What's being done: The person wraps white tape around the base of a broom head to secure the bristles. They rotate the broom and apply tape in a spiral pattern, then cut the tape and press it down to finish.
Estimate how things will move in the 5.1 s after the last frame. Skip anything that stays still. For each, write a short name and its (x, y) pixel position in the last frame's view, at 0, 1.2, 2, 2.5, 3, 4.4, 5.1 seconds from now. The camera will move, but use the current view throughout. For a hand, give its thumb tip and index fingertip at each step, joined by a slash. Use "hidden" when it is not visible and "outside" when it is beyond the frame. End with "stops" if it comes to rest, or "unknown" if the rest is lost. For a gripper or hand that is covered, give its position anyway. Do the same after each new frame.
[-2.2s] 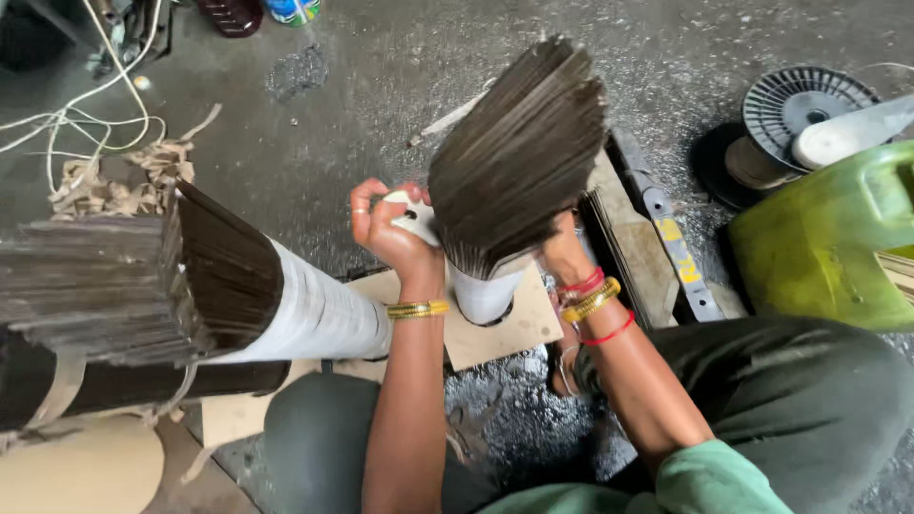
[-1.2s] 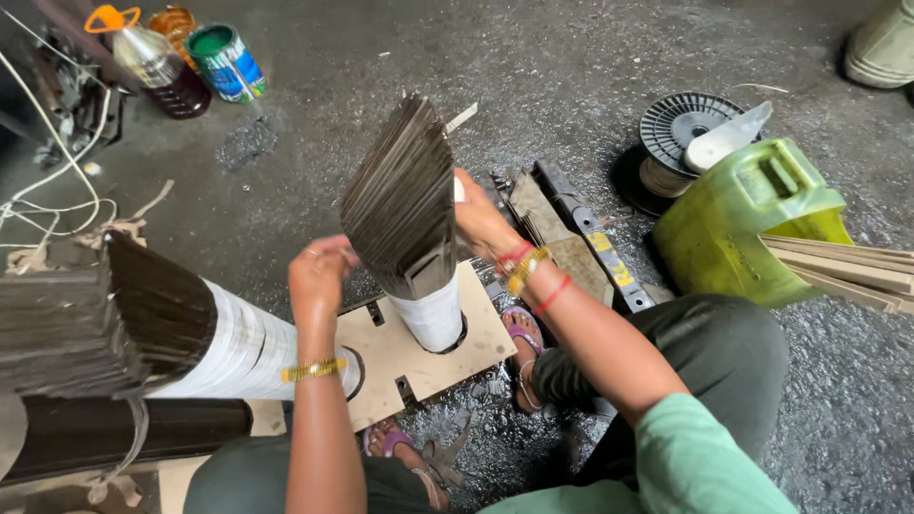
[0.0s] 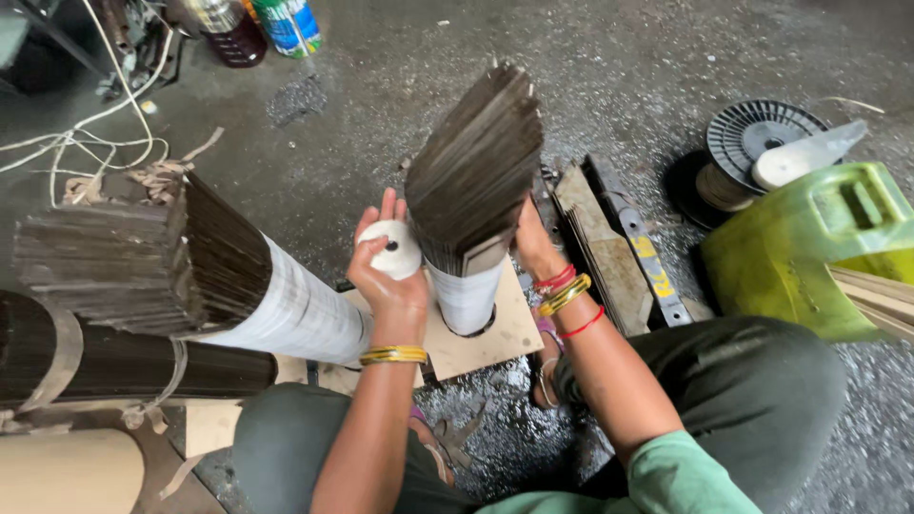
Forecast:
white tape roll: (390, 248) (501, 169) (397, 276) (390, 237) (395, 203) (415, 331) (391, 236)
left hand: (381, 239)/(371, 209) (378, 208)/(390, 202) (393, 264)/(403, 263) (375, 216)/(362, 198) (380, 188)/(361, 172) (421, 315)/(431, 312) (379, 220)/(369, 199)
right hand: (522, 177)/(491, 165) (491, 178)/(488, 159) (541, 270)/(531, 250) (538, 178)/(508, 165) (533, 197)/(522, 173) (490, 388)/(483, 337) (530, 181)/(501, 173)

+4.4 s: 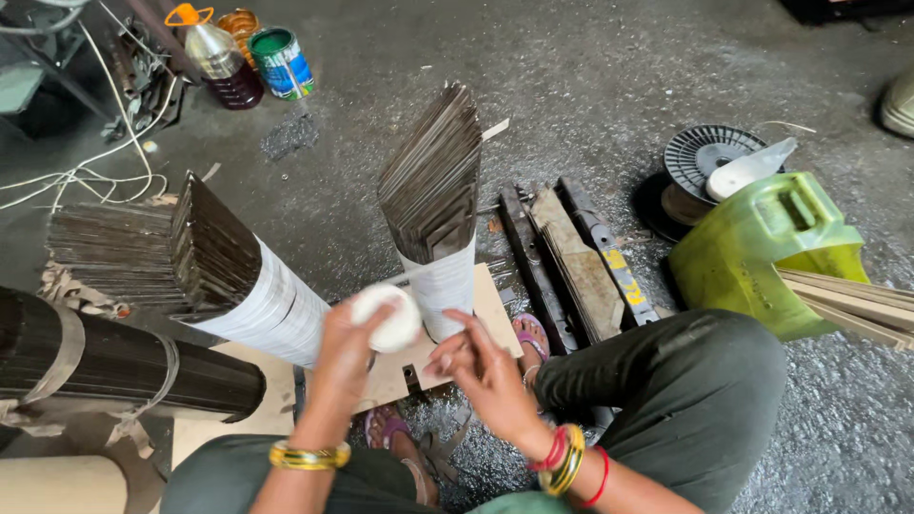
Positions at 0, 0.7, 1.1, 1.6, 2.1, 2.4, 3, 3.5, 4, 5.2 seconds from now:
white tape roll: (386, 317) (364, 233) (355, 213) (372, 200) (512, 219) (499, 318) (357, 230) (354, 193) (378, 198) hidden
left hand: (391, 301)/(401, 302) (354, 219)/(346, 200) (353, 200)/(338, 185) (357, 167)/(373, 168) (416, 301)/(401, 299) (501, 308)/(503, 302) (359, 219)/(354, 200) (349, 183)/(329, 160) (362, 169)/(378, 160) (425, 172)/(448, 165)
right hand: (453, 365)/(446, 319) (493, 190)/(469, 185) (504, 201)/(493, 177) (447, 146)/(432, 140) (508, 220)/(499, 201) (495, 330)/(498, 294) (509, 179)/(498, 194) (504, 197)/(489, 185) (476, 154)/(464, 133) (411, 163)/(406, 150)

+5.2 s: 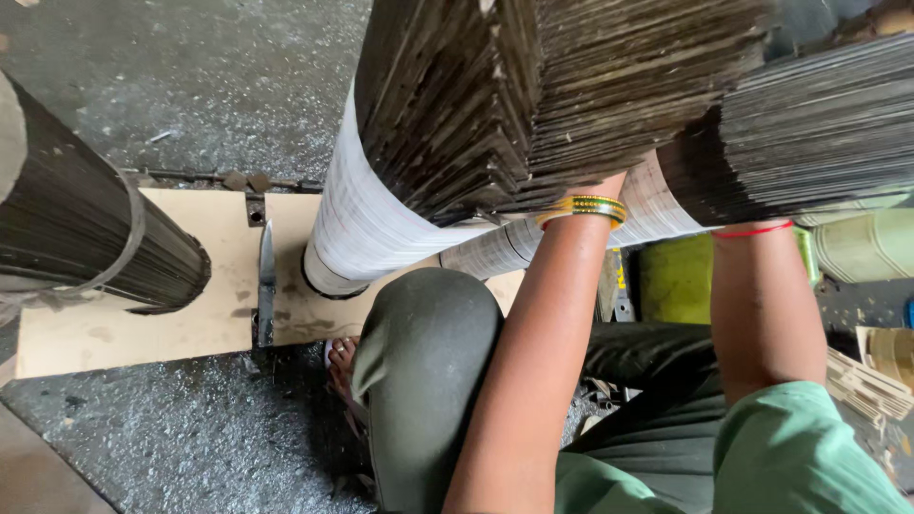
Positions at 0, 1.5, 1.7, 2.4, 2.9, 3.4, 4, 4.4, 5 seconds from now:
white tape roll: hidden (794, 156) (806, 214) (645, 224) (643, 124) (653, 119) (664, 112) (671, 109) (712, 77)
left hand: (619, 85)/(629, 90) (626, 180)/(609, 195) (694, 266)/(673, 260) (670, 222)/(653, 204) (653, 125)/(630, 118) (587, 148)/(574, 124) (636, 136)/(631, 120) (659, 85)/(677, 70) (720, 55)/(745, 17)
right hand: (725, 87)/(693, 60) (784, 148)/(777, 120) (816, 225)/(808, 193) (736, 317)/(725, 287) (768, 250)/(756, 234) (745, 228)/(732, 214) (792, 191)/(752, 140) (752, 143)/(743, 120) (748, 172)/(719, 141)

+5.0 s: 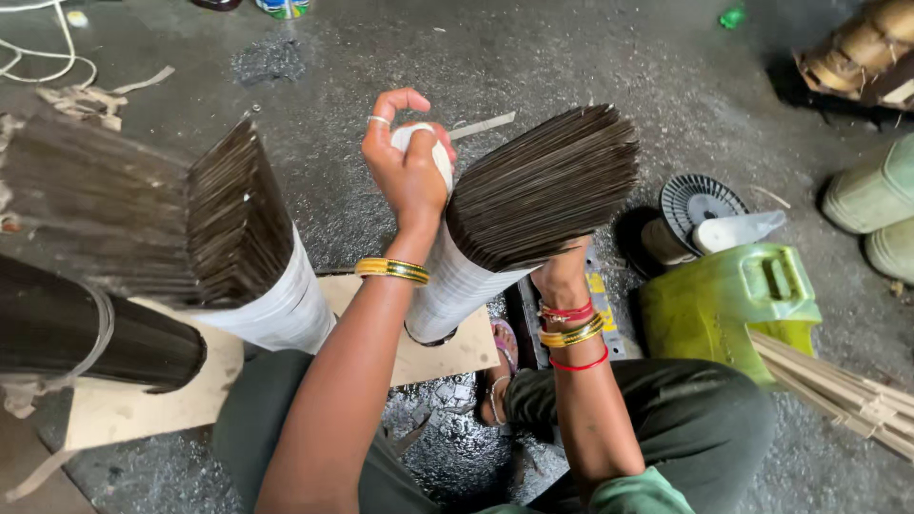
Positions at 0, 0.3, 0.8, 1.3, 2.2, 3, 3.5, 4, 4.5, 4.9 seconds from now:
white tape roll: (424, 151) (447, 131) (477, 158) (602, 304) (509, 165) (549, 152) (575, 137) (554, 82) (537, 117) (528, 137)
left hand: (426, 133)/(421, 104) (447, 120)/(449, 95) (448, 108)/(475, 120) (613, 341)/(568, 324) (504, 114)/(500, 118) (581, 147)/(575, 97) (637, 114)/(591, 96) (576, 72)/(575, 63) (537, 63)/(526, 62) (536, 88)/(542, 97)
right hand: (575, 205)/(554, 180) (587, 201)/(563, 174) (535, 150)/(514, 138) (610, 312)/(593, 280) (635, 223)/(617, 192) (631, 155)/(595, 116) (639, 151)/(574, 124) (638, 137)/(584, 103) (647, 156)/(603, 117) (661, 173)/(584, 134)

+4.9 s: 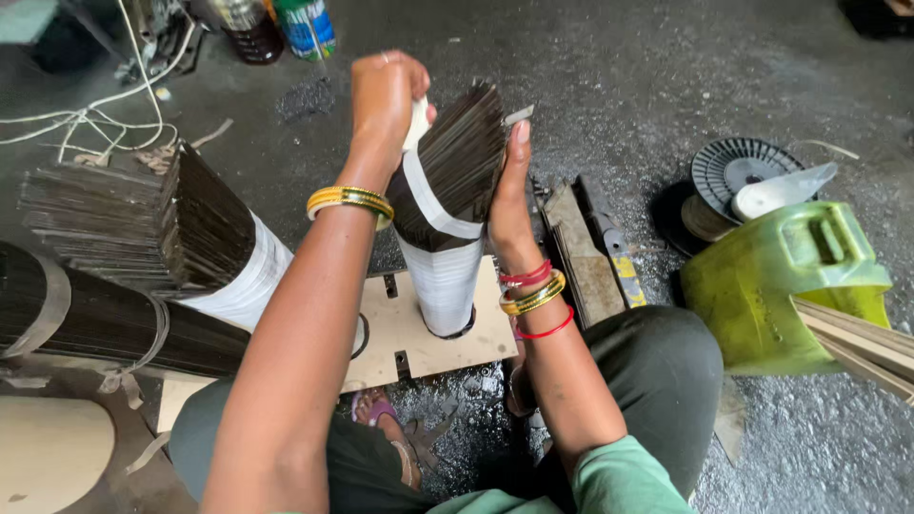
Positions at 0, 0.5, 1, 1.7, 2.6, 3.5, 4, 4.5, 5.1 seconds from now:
white tape roll: (418, 117) (417, 120) (423, 111) (457, 339) (369, 217) (426, 298) (455, 339) (382, 254) (393, 225)
left hand: (413, 72)/(421, 80) (440, 90)/(439, 104) (368, 101)/(384, 108) (459, 325)/(466, 313) (367, 205)/(356, 184) (370, 199)/(366, 182) (464, 332)/(468, 323) (386, 237)/(384, 233) (372, 197)/(386, 197)
right hand: (527, 129)/(476, 105) (474, 115)/(441, 111) (449, 136)/(440, 117) (484, 337)/(483, 322) (528, 188)/(508, 163) (460, 176)/(455, 157) (457, 343)/(461, 318) (473, 206)/(463, 190) (462, 186)/(453, 172)

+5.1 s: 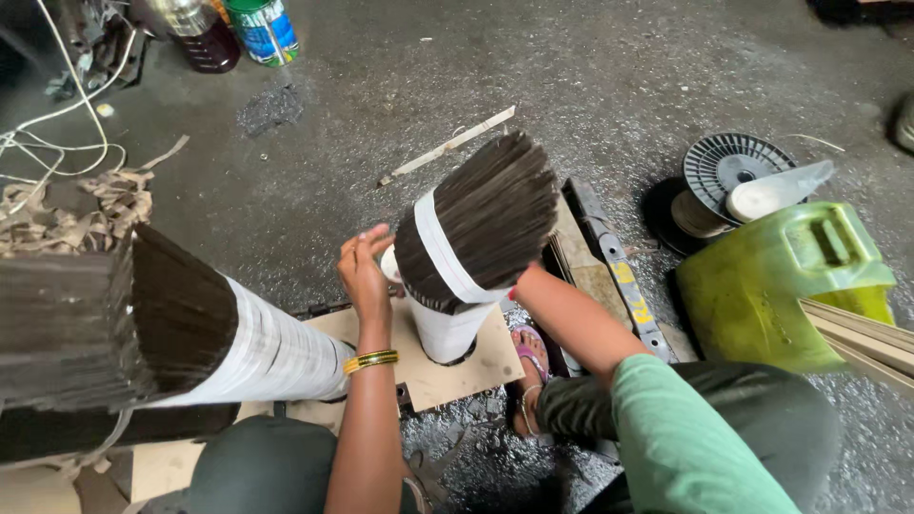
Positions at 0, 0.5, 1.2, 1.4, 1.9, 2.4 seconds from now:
white tape roll: (391, 263) (478, 376) (399, 308) (400, 299) (396, 271) (508, 321)
left hand: (365, 234)/(380, 231) (484, 366)/(490, 358) (397, 291)/(400, 292) (393, 285)/(395, 286) (403, 319)/(407, 303) (464, 361)/(474, 340)
right hand: (462, 212)/(449, 197) (477, 385)/(487, 354) (452, 254)/(443, 239) (423, 236)/(410, 226) (406, 251)/(391, 241) (504, 323)/(508, 301)

